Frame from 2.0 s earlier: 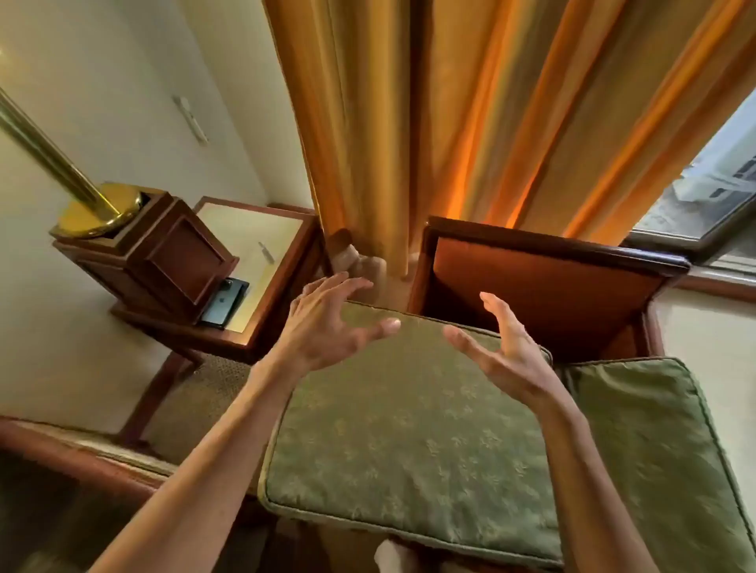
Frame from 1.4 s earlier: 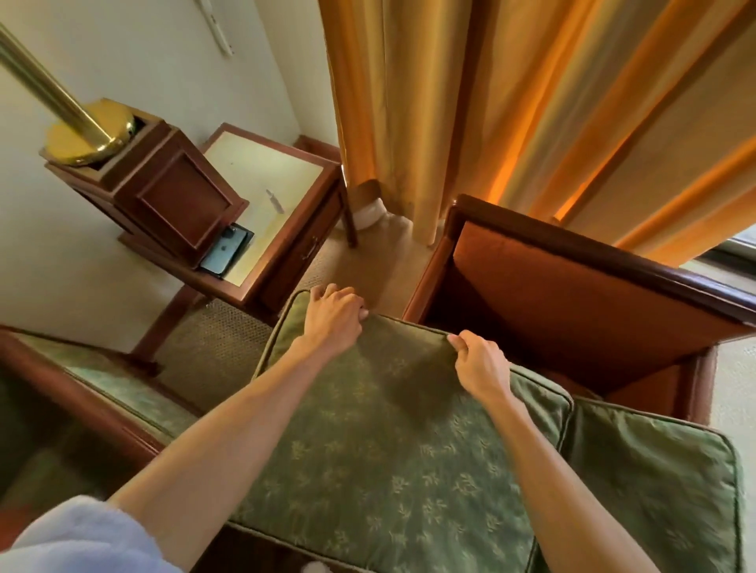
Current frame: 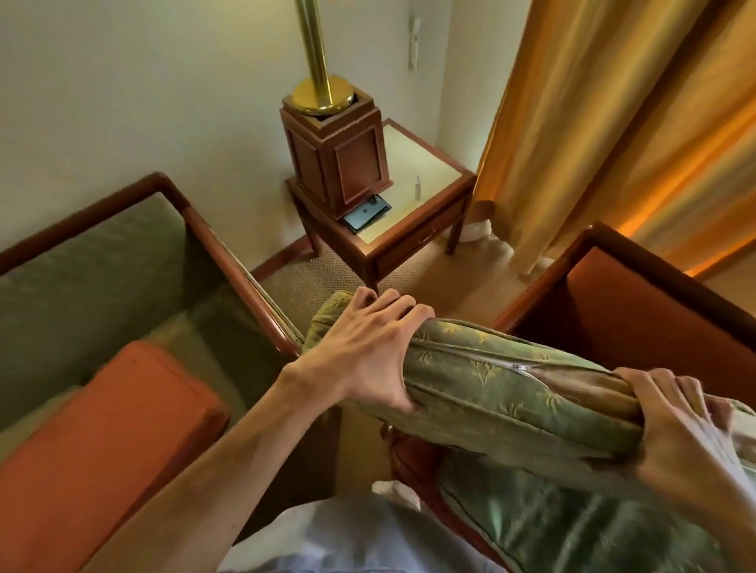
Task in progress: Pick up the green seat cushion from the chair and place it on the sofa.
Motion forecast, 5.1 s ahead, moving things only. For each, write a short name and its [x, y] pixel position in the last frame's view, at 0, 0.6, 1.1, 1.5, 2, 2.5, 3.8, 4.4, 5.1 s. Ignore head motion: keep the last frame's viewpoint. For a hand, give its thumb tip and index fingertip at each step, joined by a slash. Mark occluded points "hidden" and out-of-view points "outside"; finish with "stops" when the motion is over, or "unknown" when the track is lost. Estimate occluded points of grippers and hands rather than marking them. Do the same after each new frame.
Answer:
green patterned seat cushion with open zipper: [514, 402] [28, 436] outside [28, 428] outside outside outside outside outside
left hand: [424, 412]/[430, 314] outside outside outside [122, 355]/[78, 300] outside [85, 296]/[24, 217] outside outside
right hand: [577, 465]/[608, 380] [79, 448]/[69, 363] outside [89, 337]/[92, 320] [99, 340]/[107, 318] outside [55, 293]/[38, 216] outside outside

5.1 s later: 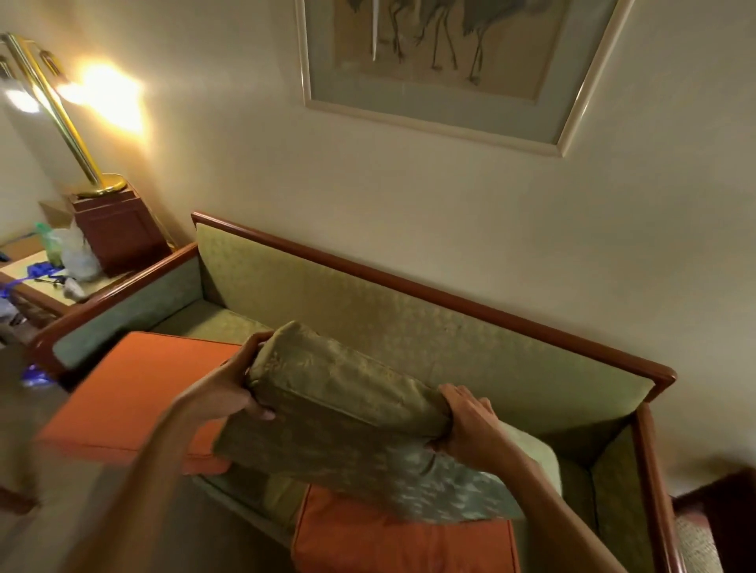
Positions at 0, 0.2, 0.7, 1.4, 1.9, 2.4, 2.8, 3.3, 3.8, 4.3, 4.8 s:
green patterned seat cushion with open zipper: [372, 431] [402, 459] [410, 463] [431, 456] [400, 451] [122, 461] outside outside outside [82, 199] [207, 235]
left hand: [272, 425]/[284, 339] [289, 438]/[291, 361] [378, 467]/[387, 394] [391, 478]/[383, 417] [361, 483]/[354, 440] [79, 510]/[91, 455] outside outside outside [94, 232]/[110, 220] [205, 254]/[223, 227]
right hand: [427, 443]/[434, 393] [418, 458]/[421, 409] [419, 486]/[439, 409] [422, 482]/[433, 426] [401, 486]/[410, 445] [138, 493]/[150, 440] outside outside outside [110, 234]/[140, 223] [224, 261]/[250, 238]

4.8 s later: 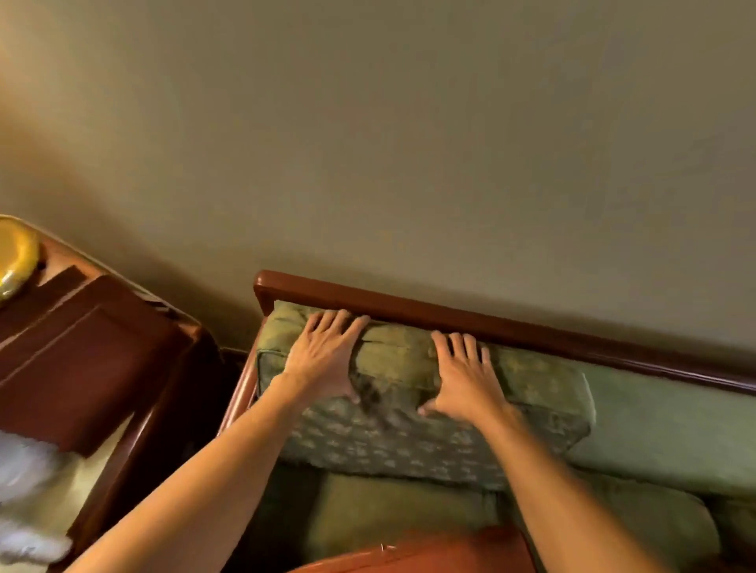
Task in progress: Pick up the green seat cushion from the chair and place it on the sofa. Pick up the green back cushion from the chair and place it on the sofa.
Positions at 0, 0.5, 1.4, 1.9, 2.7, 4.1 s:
green patterned seat cushion with open zipper: [413, 402] [407, 404] [371, 395] stops
left hand: [364, 405]/[367, 316] [376, 397]/[395, 312] unknown
right hand: [417, 412]/[438, 331] [433, 409]/[432, 329] unknown

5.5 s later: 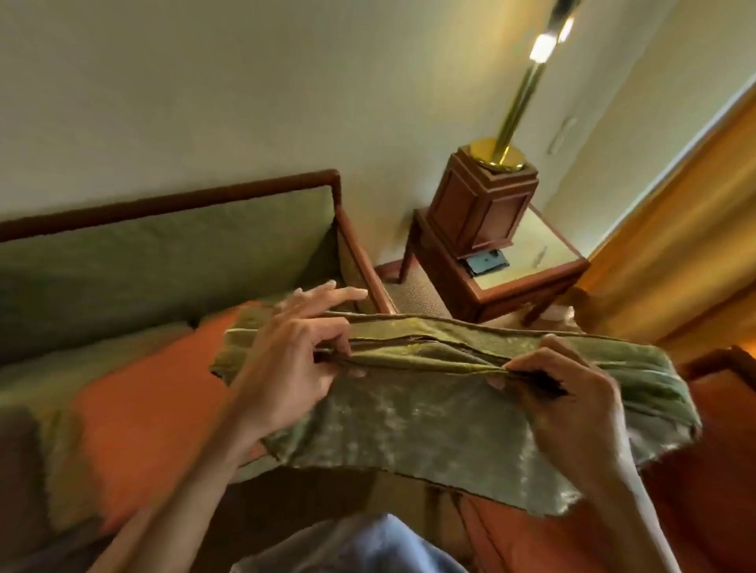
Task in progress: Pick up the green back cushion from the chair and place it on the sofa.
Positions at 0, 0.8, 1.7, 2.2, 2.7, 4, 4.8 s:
green patterned back cushion: [449, 396] [173, 345] [154, 338] [168, 336] [151, 264] [147, 277] [160, 311]
left hand: [362, 371]/[347, 367] [120, 379]/[90, 335] [102, 378]/[65, 329] [316, 327]/[292, 278] [199, 244]/[173, 192] [268, 286]/[258, 192] [34, 366]/outside
right hand: [493, 386]/[503, 378] [180, 344]/[176, 293] [274, 321]/[262, 270] [296, 331]/[298, 283] [176, 236]/[160, 168] [267, 277]/[263, 207] [94, 358]/[88, 276]

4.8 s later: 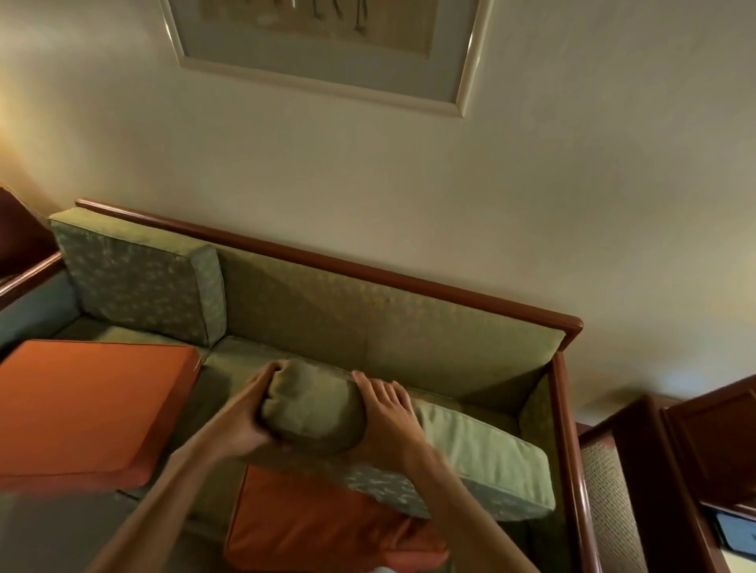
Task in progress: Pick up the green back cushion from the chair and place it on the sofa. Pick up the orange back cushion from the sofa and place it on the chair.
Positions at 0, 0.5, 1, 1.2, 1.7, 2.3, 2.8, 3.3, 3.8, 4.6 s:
green patterned back cushion: [402, 443] [343, 446] [346, 444] [350, 440] [312, 353] [304, 316] [305, 316] [292, 309] stops
orange back cushion: [325, 520] [325, 520] [325, 520] [325, 520] [325, 520] [325, 520] [325, 520] [325, 520] [325, 520] [348, 454]
left hand: [295, 442]/[301, 356] [257, 451]/[254, 354] [319, 453]/[309, 385] [312, 440]/[311, 383] [264, 339]/[268, 294] [272, 286]/[279, 260] [271, 289]/[277, 262] [244, 281]/[248, 250] [253, 299]/[254, 279] [310, 398]/[310, 397]
right hand: [331, 453]/[358, 365] [382, 466]/[407, 392] [368, 449]/[394, 397] [378, 444]/[394, 398] [315, 347]/[342, 317] [296, 294]/[328, 271] [291, 296]/[326, 275] [302, 296]/[314, 268] [332, 317]/[348, 298] [355, 396]/[354, 398]

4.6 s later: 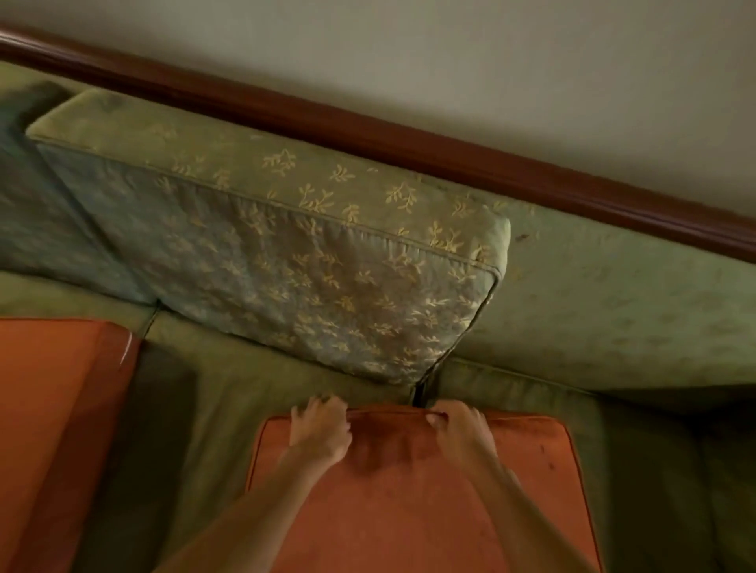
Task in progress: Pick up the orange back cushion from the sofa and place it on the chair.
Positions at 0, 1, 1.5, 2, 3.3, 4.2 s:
orange back cushion: [413, 496] outside outside outside outside hidden
left hand: [343, 419]/[343, 410] outside outside outside outside unknown
right hand: [430, 417]/[427, 416] outside outside outside outside unknown

